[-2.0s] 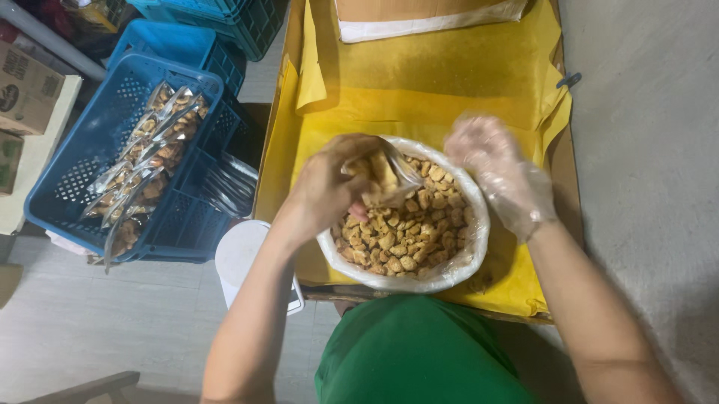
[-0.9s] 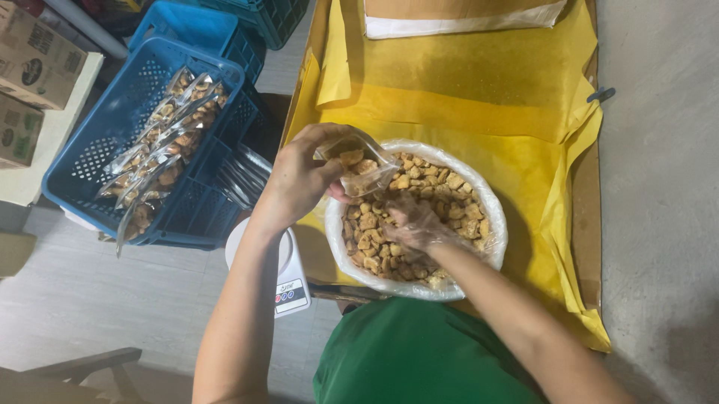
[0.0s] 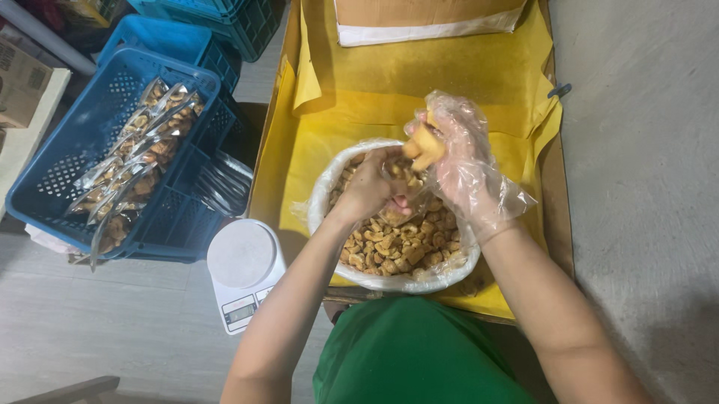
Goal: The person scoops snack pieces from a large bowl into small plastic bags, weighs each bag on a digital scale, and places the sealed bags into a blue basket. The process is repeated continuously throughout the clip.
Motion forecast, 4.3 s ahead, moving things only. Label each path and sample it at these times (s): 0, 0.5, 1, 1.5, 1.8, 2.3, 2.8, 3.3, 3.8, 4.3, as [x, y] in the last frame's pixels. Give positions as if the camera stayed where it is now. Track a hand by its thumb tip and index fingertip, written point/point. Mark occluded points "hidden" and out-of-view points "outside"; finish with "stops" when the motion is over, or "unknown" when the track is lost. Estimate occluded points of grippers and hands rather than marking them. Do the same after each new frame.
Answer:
clear and silver snack pouch: [404, 185] [405, 163] [399, 181] [347, 184] [228, 218] [196, 252] [189, 255] stops
left hand: [406, 189]/[403, 155] [398, 166]/[399, 134] [372, 180]/[386, 150] [314, 190]/[325, 155] [195, 235]/[196, 196] [165, 260]/[165, 236] [163, 246]/[165, 230] [188, 232]/[179, 230] [204, 246]/[189, 238] [222, 217]/[205, 209]
right hand: [440, 109]/[422, 113] [437, 101]/[429, 95] [472, 135]/[472, 125] [415, 214]/[411, 200] [410, 206]/[409, 195] [390, 214]/[389, 203] [387, 209]/[387, 198] [406, 206]/[406, 196] [417, 201]/[418, 190] [417, 199]/[418, 188]

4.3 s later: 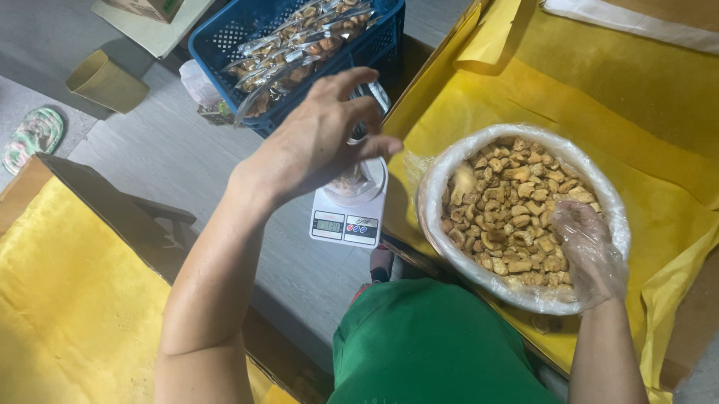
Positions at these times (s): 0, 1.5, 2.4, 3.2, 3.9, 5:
clear and silver snack pouch: [353, 177] [559, 102] [615, 44] [578, 145] [539, 185] [537, 182]
left hand: [384, 148]/[365, 132] [555, 60]/[521, 55] [599, 85]/outside [554, 126]/[534, 105] [498, 170]/[515, 159] [498, 173]/[504, 166]
right hand: [553, 214]/[557, 203] [537, 179]/[520, 163] [558, 173]/[554, 154] [556, 202]/[542, 182] [589, 171]/[581, 159] [584, 152]/[578, 139]

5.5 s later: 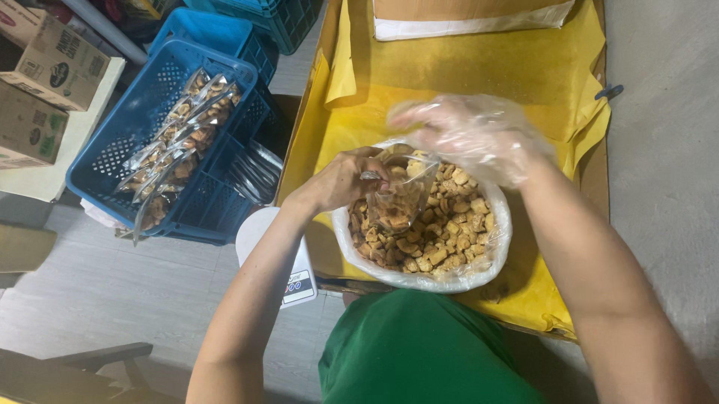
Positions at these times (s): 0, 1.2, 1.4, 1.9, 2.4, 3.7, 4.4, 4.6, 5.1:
clear and silver snack pouch: [400, 189] [408, 261] [405, 261] [407, 261] [397, 269] [191, 27] [245, 76] [238, 75] [238, 75]
left hand: [383, 189]/[387, 184] [401, 210]/[399, 209] [392, 218]/[404, 211] [396, 205]/[400, 183] [399, 213]/[388, 211] [179, 49]/[178, 13] [243, 85]/[229, 58] [232, 120]/[229, 121] [252, 186]/[256, 186]
right hand: [411, 153]/[387, 133] [415, 200]/[411, 187] [416, 202]/[417, 186] [414, 210]/[405, 196] [413, 206]/[403, 209] [203, 9]/outside [262, 73]/[252, 59] [279, 73]/[273, 57] [375, 127]/[367, 124]

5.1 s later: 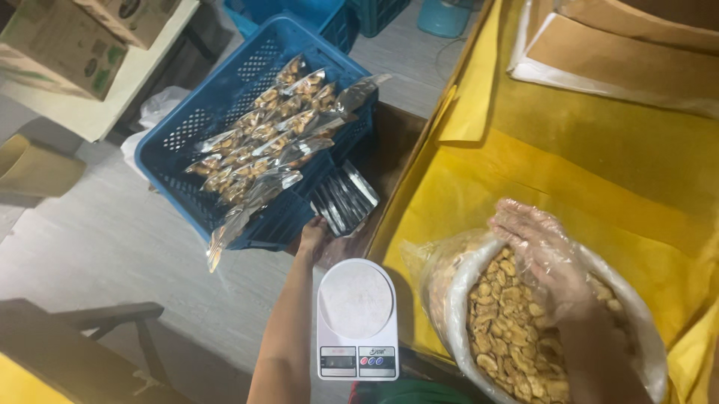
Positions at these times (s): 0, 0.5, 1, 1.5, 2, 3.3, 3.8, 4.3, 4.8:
clear and silver snack pouch: hidden [325, 212] [529, 280] [583, 309] [561, 301] [572, 292] [570, 287] [593, 292] [589, 297]
left hand: [327, 212]/[328, 210] [325, 209]/[325, 208] [574, 336]/[562, 334] [647, 377]/[630, 337] outside [571, 343]/[566, 335] [582, 348]/[568, 334] [586, 353]/[593, 343] [574, 359]/[607, 323]
right hand: [538, 229]/[517, 213] [592, 338]/[587, 302] [609, 356]/[587, 328] outside/[699, 320] [617, 324]/[697, 292] [654, 379]/[614, 345] [606, 353]/[585, 344] [616, 354]/[602, 350] [620, 333]/[619, 315]

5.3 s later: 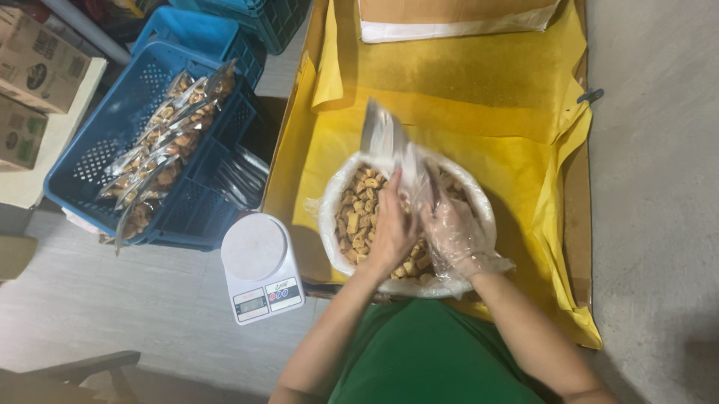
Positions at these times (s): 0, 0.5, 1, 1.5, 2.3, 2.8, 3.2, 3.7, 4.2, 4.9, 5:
clear and silver snack pouch: [395, 155] [432, 185] [434, 186] [431, 186] [429, 187] [449, 193] [420, 189] [297, 171] [289, 171] [301, 180] [305, 183]
left hand: [419, 213]/[398, 170] [368, 173]/[365, 166] [353, 178]/[363, 167] [351, 176]/[363, 164] [364, 167]/[362, 173] [370, 169]/[379, 176] [405, 193]/[420, 176] [269, 193]/[284, 151] [263, 194]/[276, 149] [276, 205]/[287, 161] [279, 204]/[292, 161]
right hand: [428, 198]/[435, 174] [496, 193]/[489, 183] [498, 200]/[500, 192] [476, 230]/[479, 195] [490, 193]/[474, 191] [517, 191]/[508, 189] [430, 180]/[421, 165] [362, 203]/[367, 166] [376, 220]/[385, 203] [380, 233]/[375, 208] [379, 238]/[369, 216]

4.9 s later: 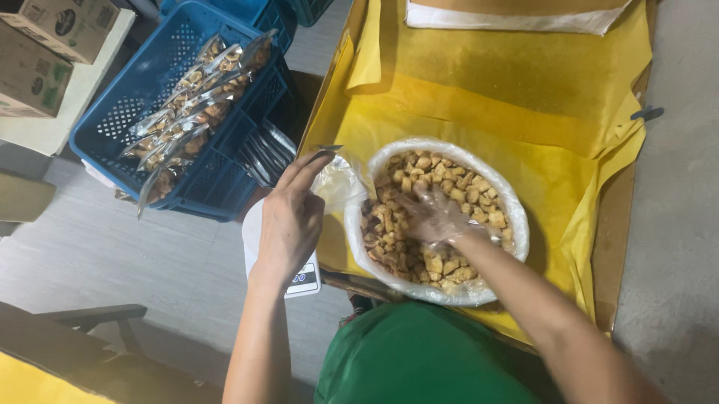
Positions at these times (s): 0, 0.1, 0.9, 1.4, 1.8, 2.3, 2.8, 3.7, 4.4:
clear and silver snack pouch: [342, 180] [347, 183] [382, 212] [467, 207] [478, 206] [461, 204] [437, 185] [385, 180] [433, 203]
handful of golden snack pieces: hidden hidden [437, 227] [512, 177] [507, 177] [466, 166] hidden hidden hidden
left hand: [312, 203]/[329, 157] [316, 203]/[336, 158] [355, 231]/[382, 181] [465, 223]/[463, 180] [475, 222]/[471, 170] [463, 206]/[463, 165] [423, 186]/[432, 148] [365, 191]/[378, 148] [417, 220]/[428, 169]
right hand: [405, 234]/[402, 206] [403, 238]/[394, 214] [428, 223]/[422, 214] [539, 161]/[536, 137] [526, 155]/[540, 140] [472, 195]/[466, 180] [471, 244]/[472, 217] [446, 255]/[420, 228] [502, 173]/[488, 167]

